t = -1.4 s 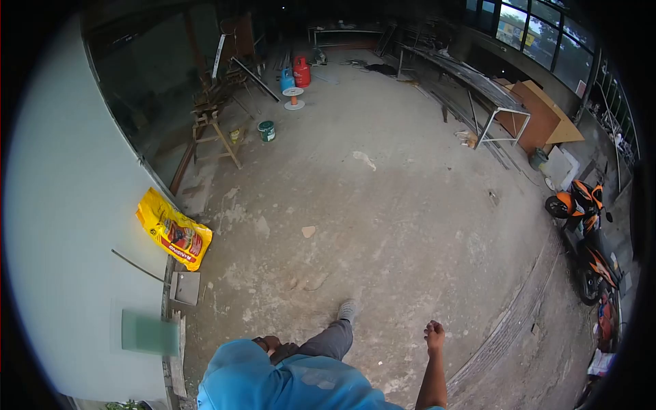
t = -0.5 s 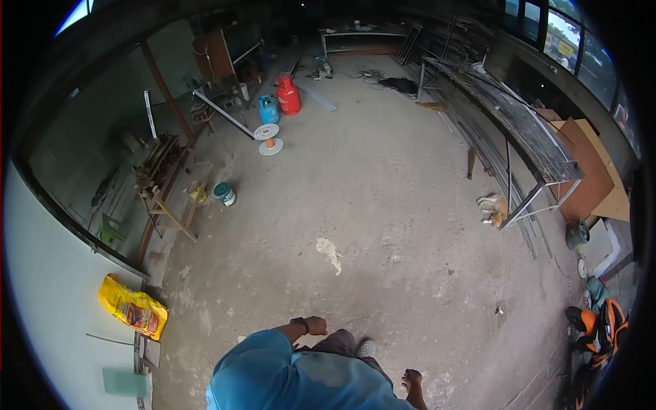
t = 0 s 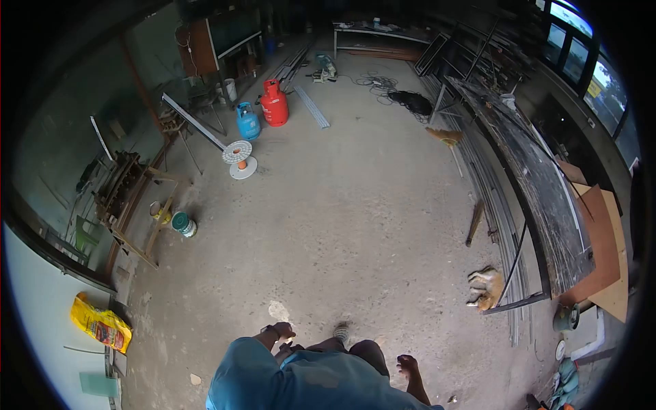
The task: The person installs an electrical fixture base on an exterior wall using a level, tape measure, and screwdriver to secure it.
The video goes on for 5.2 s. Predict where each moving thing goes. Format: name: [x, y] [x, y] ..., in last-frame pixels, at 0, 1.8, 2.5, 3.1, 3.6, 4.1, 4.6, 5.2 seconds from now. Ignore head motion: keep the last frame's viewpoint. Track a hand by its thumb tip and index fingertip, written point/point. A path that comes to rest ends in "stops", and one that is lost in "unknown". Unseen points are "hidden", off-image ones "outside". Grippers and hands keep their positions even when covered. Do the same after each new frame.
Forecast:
left hand: [297, 336]/[289, 335] [368, 80]/[365, 82] [365, 42]/[363, 43] [367, 33]/[367, 34] [375, 18]/[374, 16] [377, 16]/[379, 14] [379, 16]/[376, 16] [379, 12]/[378, 11]
right hand: [397, 358]/[398, 357] [405, 69]/[405, 71] [389, 62]/[390, 63] [379, 33]/[380, 34] [381, 21]/[383, 21] [377, 17]/[380, 16] stops

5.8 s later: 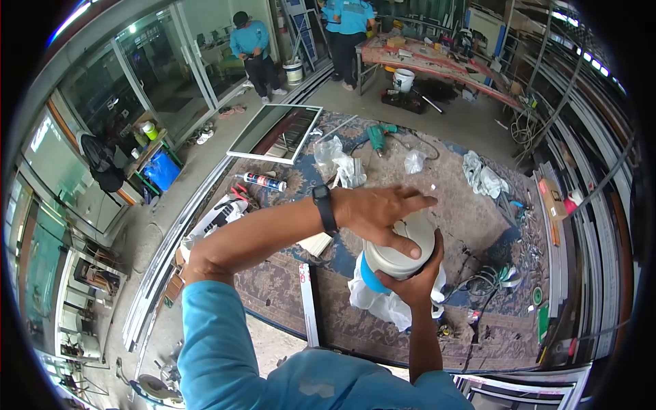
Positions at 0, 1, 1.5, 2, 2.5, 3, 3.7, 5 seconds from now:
blue and white water jug: [390, 265] [406, 281] [405, 306] [409, 303] [414, 295] [443, 289] [500, 300] [527, 291]
round white jug lid: [401, 237] [375, 282] [352, 286] [374, 290] [374, 290] [374, 290] hidden hidden
left hand: [411, 257]/[420, 199] [340, 264]/[351, 261] [349, 275]/[338, 260] [343, 409]/[412, 386] outside unknown
right hand: [382, 272]/[439, 231] [397, 308]/[445, 268] [398, 327]/[442, 294] [398, 321]/[441, 290] [404, 317]/[447, 280] [452, 302]/[506, 267] [552, 385]/[599, 347] unknown

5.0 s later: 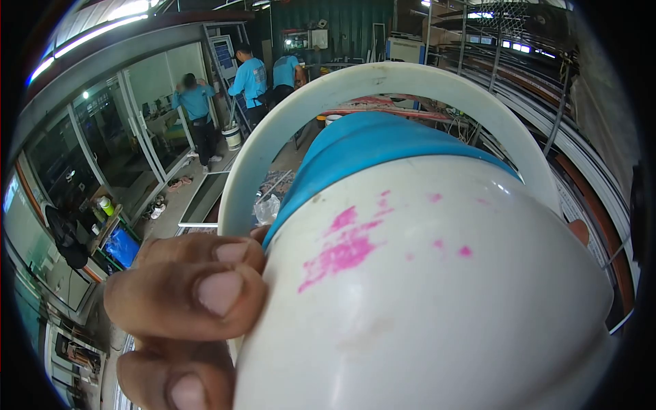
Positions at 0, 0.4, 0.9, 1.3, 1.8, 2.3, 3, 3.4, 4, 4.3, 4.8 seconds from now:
blue and white water jug: [415, 261] [411, 260] [414, 261] [416, 257] [419, 263] [421, 272] [421, 266] [423, 258] [402, 237] [398, 221] [385, 225]
round white jug lid: [314, 329] [314, 329] [314, 329] [314, 329] [314, 329] [314, 329] [314, 329] [314, 329] [314, 329] [314, 329] [306, 293]
left hand: outside/[230, 366] outside/[207, 367] outside/[212, 395] outside/[174, 380] outside/[159, 395] outside outside/[167, 408] outside/[176, 396] [325, 290]/[280, 211] [325, 310]/[318, 283] [318, 308]/[303, 274]
right hand: [533, 386]/[592, 294] [524, 389]/[556, 287] [495, 398]/[542, 283] [483, 396]/[540, 275] [469, 396]/[543, 271] [453, 398]/[543, 276] [430, 387]/[532, 266] [417, 378]/[525, 259] [391, 308]/[457, 223] [388, 241]/[427, 205] [376, 231]/[403, 216]

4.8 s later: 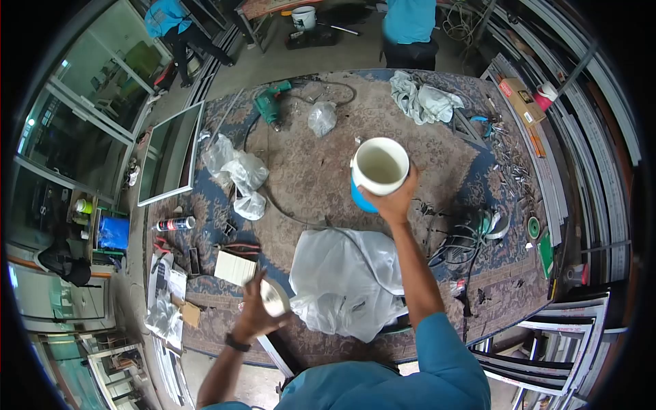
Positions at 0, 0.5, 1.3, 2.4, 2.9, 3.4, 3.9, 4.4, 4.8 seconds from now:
round white jug lid: [273, 297] [390, 162] [397, 178] hidden hidden hidden hidden hidden hidden
left hand: [291, 315]/[263, 273] [398, 192]/[368, 151] [420, 181]/[426, 146] outside outside outside outside outside unknown
right hand: [363, 187]/[406, 159] [373, 186]/[414, 163] [369, 196]/[411, 163] [319, 332]/[334, 312] outside outside outside outside outside

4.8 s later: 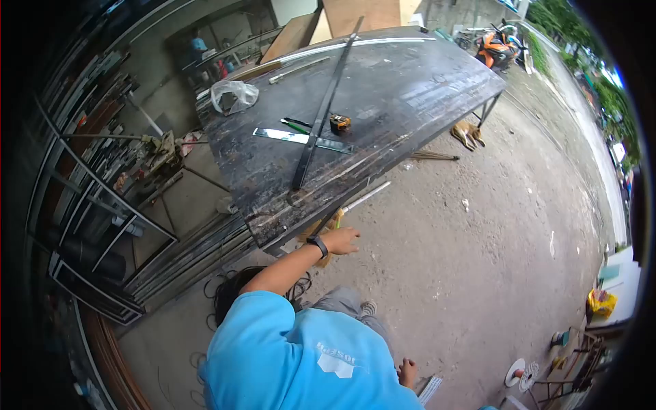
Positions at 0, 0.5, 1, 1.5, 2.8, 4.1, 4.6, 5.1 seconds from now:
left hand: [357, 251]/[358, 236] [313, 280]/[307, 283] [421, 378]/[427, 381] outside outside outside outside outside
right hand: [404, 358]/[405, 359] [431, 210]/[433, 209] [356, 270]/[357, 269] [296, 380]/[292, 370] outside/[162, 409] outside outside outside

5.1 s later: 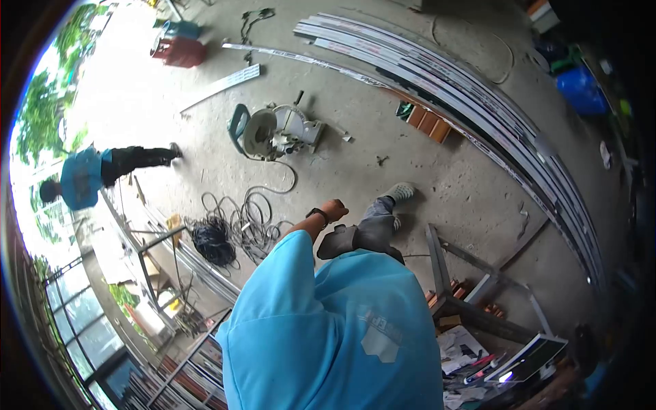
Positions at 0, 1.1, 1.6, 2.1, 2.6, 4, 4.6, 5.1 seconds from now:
large white plastic bag: [379, 403] [379, 403] [379, 403] [379, 403] [379, 403] outside [387, 385] [359, 405]
flattened white cardboard box with crumpled plastic: [461, 359] [461, 359] [444, 355] [431, 362] [435, 364] [435, 364] [435, 364] hidden
left hand: [348, 211]/[343, 210] [447, 213]/[445, 210] [453, 349]/[465, 345] [426, 352]/[435, 351] [378, 398]/[392, 403] outside [384, 381]/[385, 385] [352, 409]/outside
right hand: [436, 321]/[435, 317] [337, 309]/[330, 305] [325, 300]/[326, 299] [307, 318]/[305, 312] [302, 319]/[300, 313] [292, 341]/[293, 339] [300, 355]/[299, 350] [284, 343]/[284, 335]

